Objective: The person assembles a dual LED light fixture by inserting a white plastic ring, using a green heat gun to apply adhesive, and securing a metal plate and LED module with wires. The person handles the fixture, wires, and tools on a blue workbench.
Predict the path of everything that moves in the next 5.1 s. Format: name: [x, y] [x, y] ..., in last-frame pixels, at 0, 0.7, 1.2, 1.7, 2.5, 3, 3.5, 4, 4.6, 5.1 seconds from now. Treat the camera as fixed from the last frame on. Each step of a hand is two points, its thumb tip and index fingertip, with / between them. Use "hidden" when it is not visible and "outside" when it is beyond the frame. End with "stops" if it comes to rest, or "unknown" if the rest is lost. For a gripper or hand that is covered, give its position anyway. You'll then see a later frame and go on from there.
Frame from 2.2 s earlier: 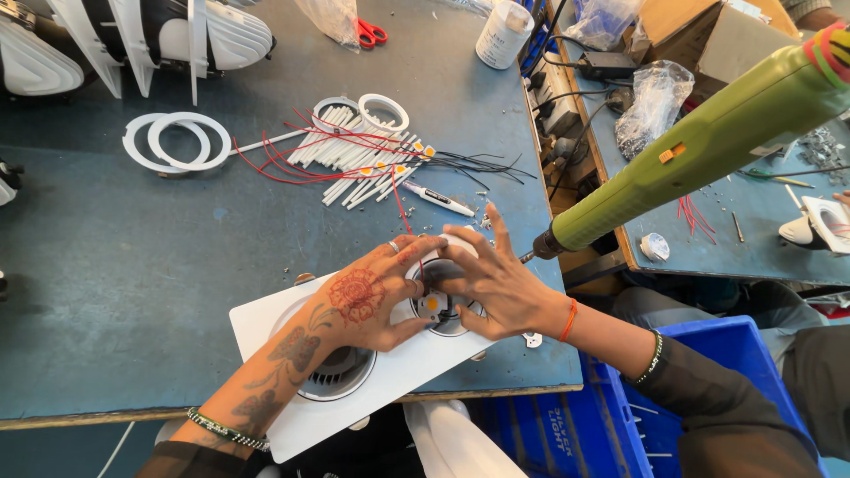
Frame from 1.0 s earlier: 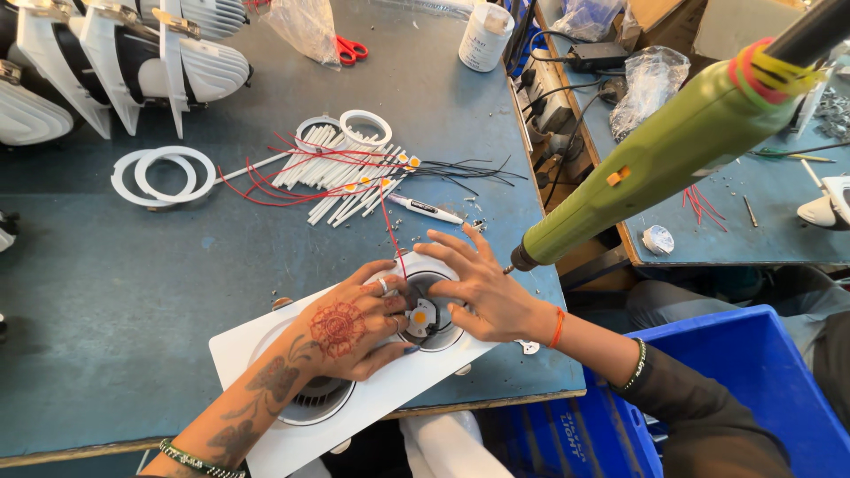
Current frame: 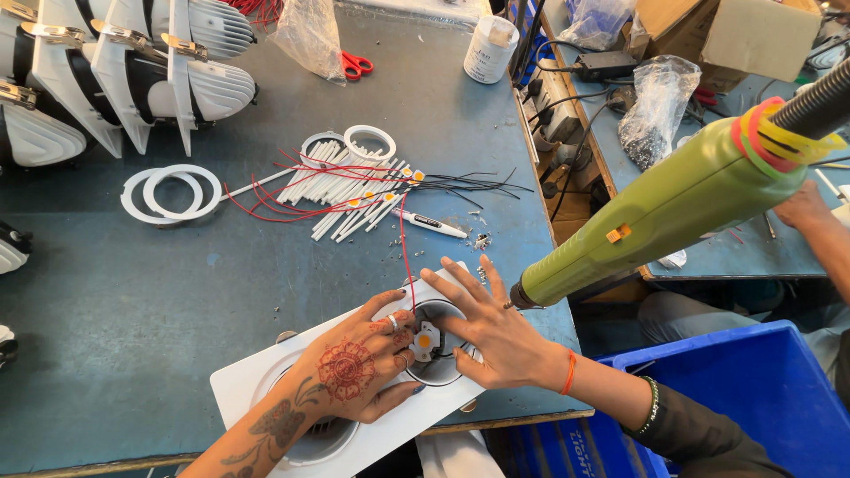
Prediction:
white dual light fixture: [371, 378] [370, 378] [371, 379] [373, 377] [373, 376] [370, 367] stops
left hand: [416, 390]/[404, 360] [418, 389]/[409, 356] [420, 389]/[410, 357] [419, 389]/[408, 356] [419, 390]/[407, 358] [409, 383]/[412, 361] [405, 372]/[405, 355] stops
right hand: [459, 354]/[444, 335] [465, 365]/[448, 346] [465, 367]/[438, 345] [450, 364]/[435, 333] [455, 367]/[442, 338] [504, 405]/[487, 372] [536, 312]/[532, 306] [536, 320]/[537, 316] [485, 380]/[471, 372] [437, 321]/[438, 319]

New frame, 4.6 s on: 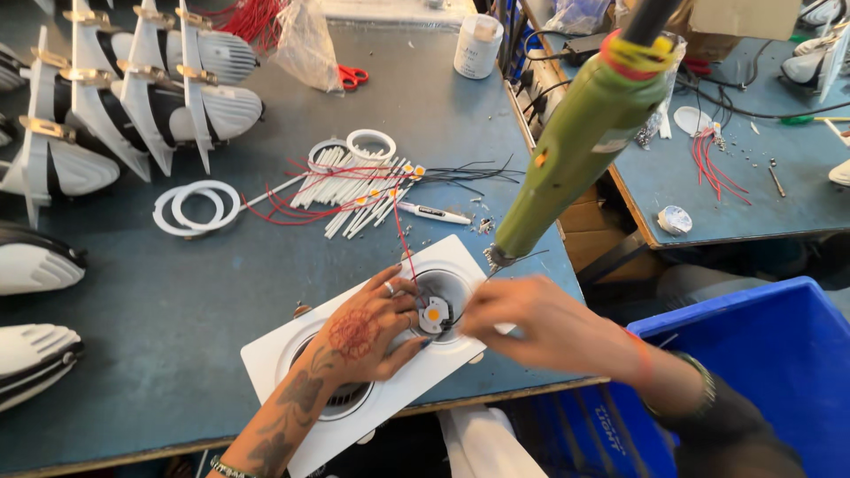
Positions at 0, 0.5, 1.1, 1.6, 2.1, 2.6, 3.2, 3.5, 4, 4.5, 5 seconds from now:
right hand: [483, 341]/[470, 335] [440, 299]/[441, 297] [438, 296]/[436, 296] [452, 302]/[442, 301] [440, 297]/[439, 298] [442, 297]/[442, 295] [447, 297]/[445, 294] [441, 296]/[442, 292] [446, 294]/[443, 293] [450, 294]/[446, 292] [441, 292]/[440, 289]

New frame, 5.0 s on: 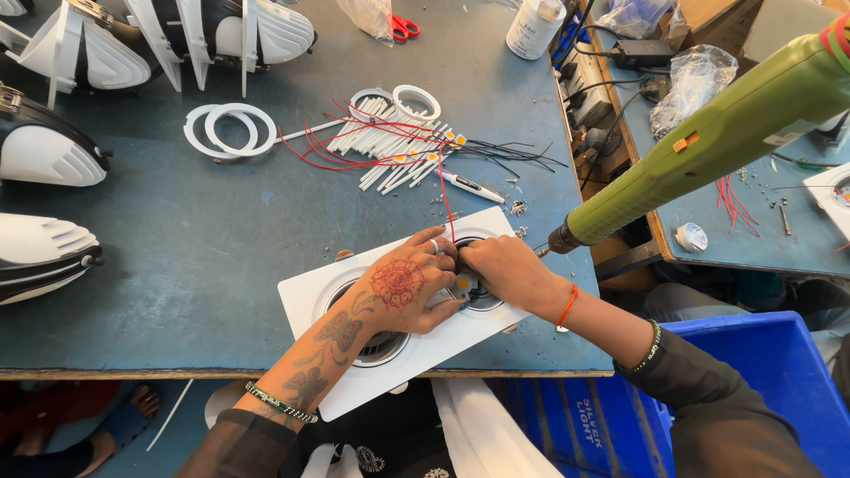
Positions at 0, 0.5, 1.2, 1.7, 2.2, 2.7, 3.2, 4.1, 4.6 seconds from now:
green electric screwdriver: [703, 143] [703, 143] [714, 171] [597, 186] [571, 192] [562, 189] [567, 195] [849, 156] [735, 171]
left hand: [457, 307]/[449, 293] [458, 311]/[444, 298] [453, 304]/[445, 293] [458, 306]/[481, 231] [460, 304]/[478, 236] [459, 305]/[471, 238] [461, 300]/[476, 239] [331, 320]/[275, 241] [334, 330]/[274, 264]
right hand: [473, 270]/[471, 268] [627, 257]/[672, 227] [748, 204]/[659, 134] [617, 209]/[562, 169] [581, 220]/[543, 180] [569, 221]/[531, 186] [568, 231]/[528, 197] [699, 235]/[819, 241] [631, 197]/[758, 173]

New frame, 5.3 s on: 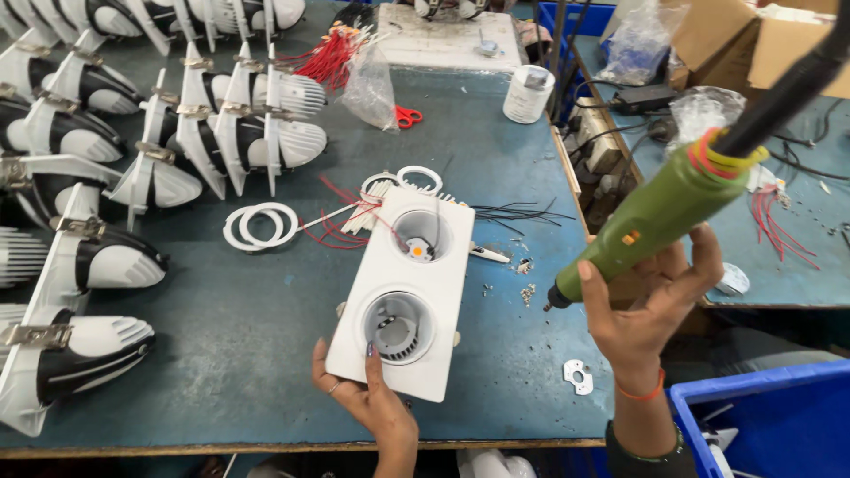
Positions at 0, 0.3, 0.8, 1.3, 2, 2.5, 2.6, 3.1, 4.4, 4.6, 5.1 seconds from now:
white dual light fixture: [408, 284] [426, 287] [419, 285] [423, 280] [433, 280] [419, 304] [420, 303] [421, 297] [408, 304] [410, 301] [417, 297]
LED module with white holder and wires: [418, 250] [424, 253] [424, 253] [410, 250] [416, 250] [380, 281] [382, 280] [382, 276] [376, 279] [383, 274] [386, 272]
left hand: [373, 349]/[322, 341] [381, 342]/[333, 323] [355, 334]/[331, 318] [387, 361]/[374, 335] [408, 333]/[386, 301] [427, 363]/[396, 339] [420, 354]/[388, 333] [412, 345]/[388, 326] [399, 346]/[395, 335] [397, 338]/[395, 328] [401, 335]/[396, 316]
right hand: [584, 263]/[694, 228] [581, 261]/[687, 221] [592, 322]/[622, 299] [473, 343]/[472, 315] [484, 346]/[494, 298] [495, 322]/[490, 294] [494, 322]/[489, 293] [490, 329]/[498, 288] [477, 346]/[487, 295] [472, 351]/[483, 288] [480, 344]/[482, 302]

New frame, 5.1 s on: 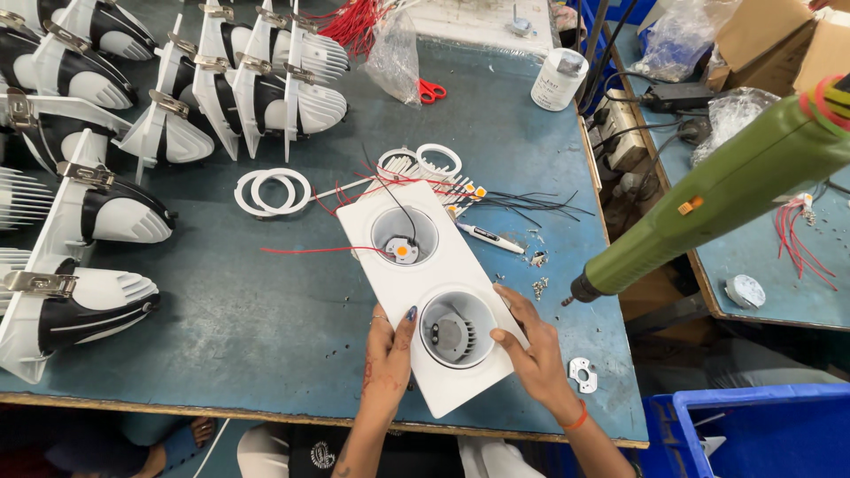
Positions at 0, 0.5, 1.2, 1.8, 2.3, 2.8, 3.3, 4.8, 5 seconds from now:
white dual light fixture: [430, 279] [434, 278] [446, 273] [412, 279] [419, 279] [424, 281] [410, 277] [429, 269] [429, 271]
left hand: [410, 315]/[405, 295] [420, 313]/[414, 300] [426, 318]/[405, 295] [409, 328]/[396, 313] [416, 328]/[394, 304] [424, 328]/[394, 300] [393, 313]/[389, 293] [427, 315]/[401, 286] [434, 312]/[405, 288]
right hand: [490, 332]/[496, 291] [493, 340]/[508, 284] [539, 343]/[536, 277] [501, 341]/[489, 282] [443, 368]/[457, 335] [475, 352]/[478, 317] [437, 368]/[445, 325] [486, 354]/[483, 310] [529, 325]/[514, 306]

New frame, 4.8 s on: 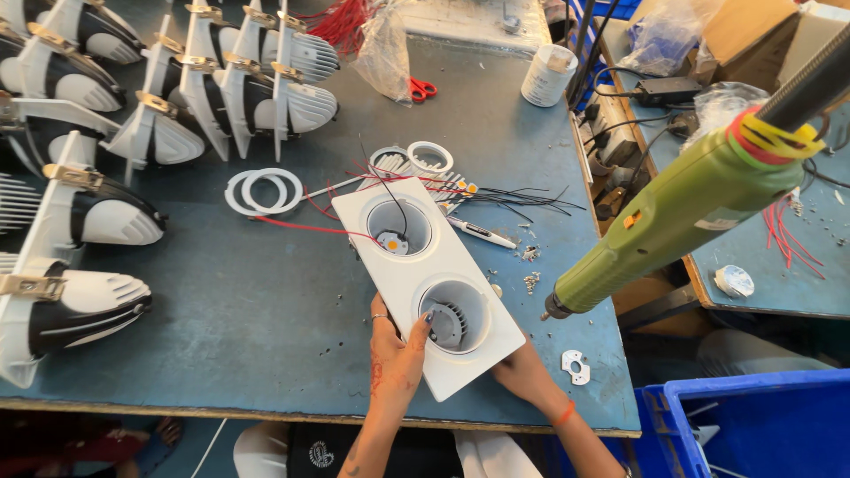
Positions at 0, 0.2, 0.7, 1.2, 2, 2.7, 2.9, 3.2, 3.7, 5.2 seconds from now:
white dual light fixture: [425, 270] [425, 271] [432, 273] [424, 272] [443, 287] [425, 278] [418, 280] [426, 275] [449, 281] [435, 281]
LED module with white holder and wires: [392, 244] [393, 245] [400, 247] [400, 241] [436, 257] [420, 243] [413, 245] [413, 244] [432, 245] [403, 251]
left hand: [423, 315]/[397, 286] [430, 312]/[401, 288] [431, 323]/[390, 295] [405, 328]/[402, 306] [436, 316]/[418, 288] [385, 320]/[392, 302] [380, 323]/[386, 305] [386, 319]/[388, 298] [417, 319]/[403, 292] [419, 341]/[406, 311]
right hand: [482, 354]/[479, 310] [525, 325]/[509, 306] [528, 299]/[513, 281] [505, 295]/[488, 286] [510, 326]/[504, 316] [489, 341]/[481, 300] [436, 380]/[451, 323] [441, 358]/[447, 315] [474, 382]/[476, 326] [494, 312]/[485, 283]

